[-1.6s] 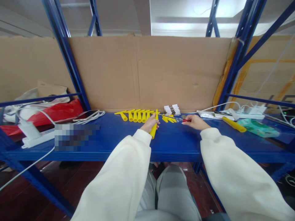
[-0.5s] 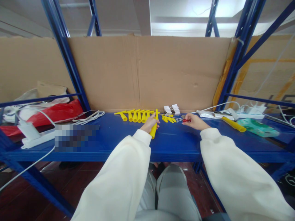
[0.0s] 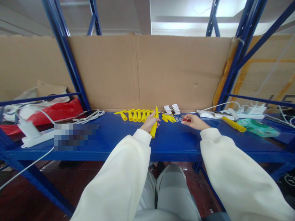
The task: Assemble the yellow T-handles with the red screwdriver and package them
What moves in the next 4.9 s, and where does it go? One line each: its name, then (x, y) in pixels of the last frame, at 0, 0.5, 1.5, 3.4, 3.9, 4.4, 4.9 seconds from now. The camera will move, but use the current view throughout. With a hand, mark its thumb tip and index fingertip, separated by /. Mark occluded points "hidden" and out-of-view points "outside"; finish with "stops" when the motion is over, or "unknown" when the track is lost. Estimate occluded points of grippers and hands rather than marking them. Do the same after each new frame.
red screwdriver: (178, 118) (178, 118) (179, 119) (178, 124) stops
left hand: (159, 119)/(155, 110) (159, 119)/(157, 110) (160, 121)/(158, 111) (154, 120)/(150, 112) (152, 121)/(149, 113) stops
right hand: (179, 121)/(185, 121) (180, 122)/(186, 123) (183, 122)/(185, 123) (183, 126)/(184, 126) (183, 126)/(184, 126) (183, 126)/(184, 126) (182, 124)/(182, 123)

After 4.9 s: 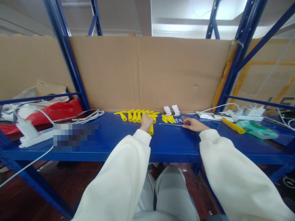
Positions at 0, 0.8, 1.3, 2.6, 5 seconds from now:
yellow T-handle: (151, 126) (152, 127) (152, 128) (152, 126) (146, 116)
black and white packaging card: hidden hidden (172, 108) (169, 107) (160, 114)
left hand: (151, 120)/(149, 113) (151, 118)/(152, 112) (152, 118)/(153, 112) (153, 113)/(154, 111) (143, 111)/(142, 111)
right hand: (181, 125)/(181, 124) (176, 109)/(175, 105) (170, 107)/(175, 106) (173, 105)/(175, 103) (165, 111)/(167, 114)

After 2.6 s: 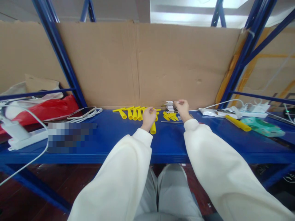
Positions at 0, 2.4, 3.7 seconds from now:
yellow T-handle: (153, 125) (146, 113) (167, 123)
black and white packaging card: (171, 104) (161, 111) (161, 110)
left hand: (155, 110)/(155, 108) (144, 108)/(143, 109) (155, 108)/(156, 110)
right hand: (175, 102)/(177, 100) (167, 108)/(170, 111) (166, 110)/(168, 112)

